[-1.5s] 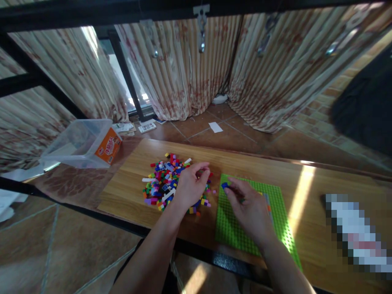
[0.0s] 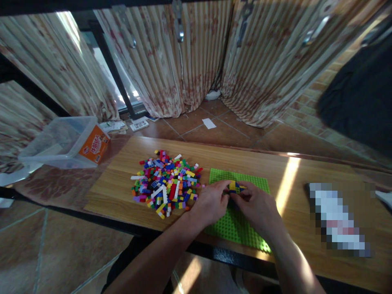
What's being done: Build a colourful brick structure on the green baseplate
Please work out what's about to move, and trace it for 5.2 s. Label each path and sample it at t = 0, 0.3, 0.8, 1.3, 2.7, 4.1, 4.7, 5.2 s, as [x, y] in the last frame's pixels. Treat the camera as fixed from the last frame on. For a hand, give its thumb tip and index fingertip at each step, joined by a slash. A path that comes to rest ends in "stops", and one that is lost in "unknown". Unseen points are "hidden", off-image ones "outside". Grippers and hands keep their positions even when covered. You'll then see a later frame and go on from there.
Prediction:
blue brick: [237, 189] [233, 195] stops
left hand: [226, 196]/[234, 184] [227, 195]/[232, 183] [231, 196]/[233, 185] [230, 196]/[229, 184] [227, 190]/[230, 194] [206, 165]/[209, 170] [174, 152]/[175, 156] [167, 150]/[168, 153]
right hand: [233, 192]/[235, 185] [239, 190]/[238, 184] [238, 192]/[236, 184] [237, 192]/[236, 184] [238, 190]/[234, 196] [237, 185]/[235, 187] [185, 193]/[184, 192] [184, 193]/[183, 192]

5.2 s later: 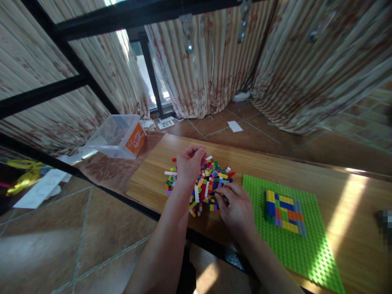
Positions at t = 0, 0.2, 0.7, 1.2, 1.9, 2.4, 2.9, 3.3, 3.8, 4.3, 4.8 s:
long white brick: [197, 194] [197, 194] [236, 186] [285, 177] [299, 197] [289, 199] [281, 195] [281, 196] [282, 196] [282, 197] [285, 198]
left hand: [206, 148]/[206, 152] [204, 147]/[204, 151] [208, 148]/[207, 151] [227, 155]/[224, 159] [267, 191]/[272, 188] [266, 196]/[271, 193] [266, 197]/[272, 194] [266, 197]/[273, 194] [272, 202]/[278, 197] [270, 203]/[275, 197] [271, 202]/[277, 195]
right hand: [217, 194]/[214, 193] [200, 202]/[199, 189] [196, 202]/[191, 190] [285, 183]/[282, 174] [299, 198]/[289, 193] [294, 198]/[285, 198] [285, 193]/[278, 193] [283, 195]/[278, 195] [283, 196]/[278, 194] [282, 194]/[280, 194] [295, 194]/[288, 190]

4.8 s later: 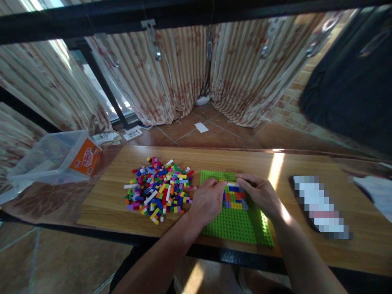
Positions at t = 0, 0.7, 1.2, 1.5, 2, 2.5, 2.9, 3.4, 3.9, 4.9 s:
white brick: [168, 192] [168, 192] [168, 192] [168, 192] [168, 189] [234, 163] [240, 175] stops
left hand: [222, 191]/[227, 184] [165, 158]/[165, 151] [151, 157]/[151, 150] [150, 159]/[150, 152] [154, 159]/[154, 153] [175, 163]/[177, 157] [202, 174]/[206, 168] [191, 173]/[197, 169] [175, 191]/[181, 187] [197, 181]/[202, 179]
right hand: [237, 180]/[234, 178] [229, 176]/[226, 177] [178, 199]/[176, 191] [165, 203]/[168, 184] [163, 198]/[167, 180] [231, 169]/[235, 160] [243, 179]/[242, 179] [246, 179]/[243, 179] [243, 180]/[241, 178] [244, 178]/[241, 174]

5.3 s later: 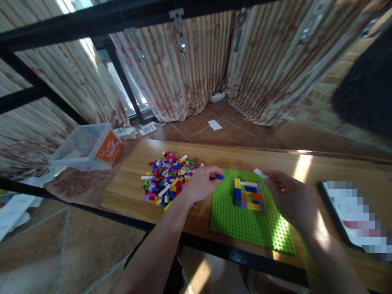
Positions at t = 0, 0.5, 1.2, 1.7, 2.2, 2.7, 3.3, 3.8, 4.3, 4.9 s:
white brick: [260, 174] [260, 175] [251, 193] stops
small blue brick: [220, 177] [229, 173] hidden hidden [248, 183] [248, 178] [242, 177] [241, 178] hidden hidden
left hand: [221, 181]/[226, 178] [230, 176]/[234, 176] [237, 176]/[238, 182] [238, 176]/[239, 181] [242, 180]/[245, 180] [239, 177]/[241, 174] [234, 185]/[237, 177] [234, 185]/[239, 177] [237, 186]/[245, 184] [236, 186]/[243, 181]
right hand: [266, 178]/[262, 175] [267, 179]/[261, 177] [257, 192]/[254, 193] [257, 193]/[255, 191] [256, 183]/[248, 178] [249, 180]/[244, 176] [246, 178]/[239, 176] [246, 178]/[238, 181] [244, 177]/[238, 183] [258, 195]/[256, 194]

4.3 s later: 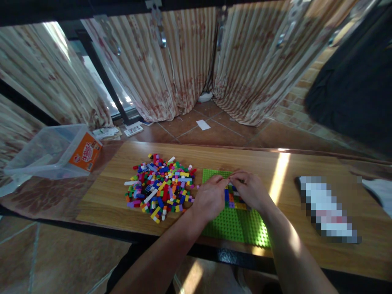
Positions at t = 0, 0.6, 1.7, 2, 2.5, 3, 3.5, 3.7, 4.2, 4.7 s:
white brick: [236, 194] [240, 193] [239, 183] stops
left hand: [224, 188]/[232, 185] [224, 187]/[231, 182] [230, 187]/[236, 179] [229, 190]/[236, 181] [227, 192]/[235, 184] [227, 190]/[235, 179] [228, 191]/[236, 182] [228, 186]/[233, 173] [208, 173]/[212, 161] [170, 157]/[169, 146]
right hand: [231, 178]/[226, 184] [245, 195]/[242, 193] [248, 182]/[239, 181] [248, 183]/[239, 182] [246, 184]/[239, 184] [252, 178]/[247, 176] [247, 181]/[242, 182] [251, 178]/[245, 180] [249, 183]/[249, 184] [251, 176]/[252, 173]

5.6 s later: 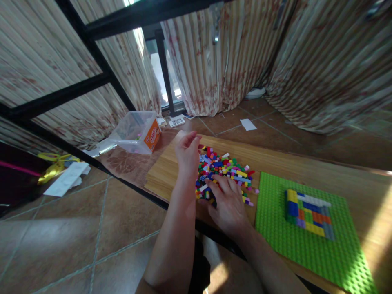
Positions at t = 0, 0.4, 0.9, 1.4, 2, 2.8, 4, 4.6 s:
short white brick: hidden hidden [243, 178] [248, 185] [242, 189] hidden hidden hidden
red brick: hidden hidden hidden hidden hidden hidden [271, 189] [313, 197]
left hand: [199, 137]/[199, 133] [197, 138]/[197, 133] [255, 172]/[250, 175] [260, 182]/[258, 186] [220, 172]/[224, 173] [217, 163]/[219, 169] [273, 187]/[272, 186] [301, 194]/[302, 192]
right hand: [204, 198]/[205, 181] [204, 185]/[205, 175] [238, 181]/[254, 157] [257, 180]/[252, 176] [248, 187]/[242, 181] [220, 193]/[218, 178] [274, 178]/[270, 175] [324, 204]/[313, 200]

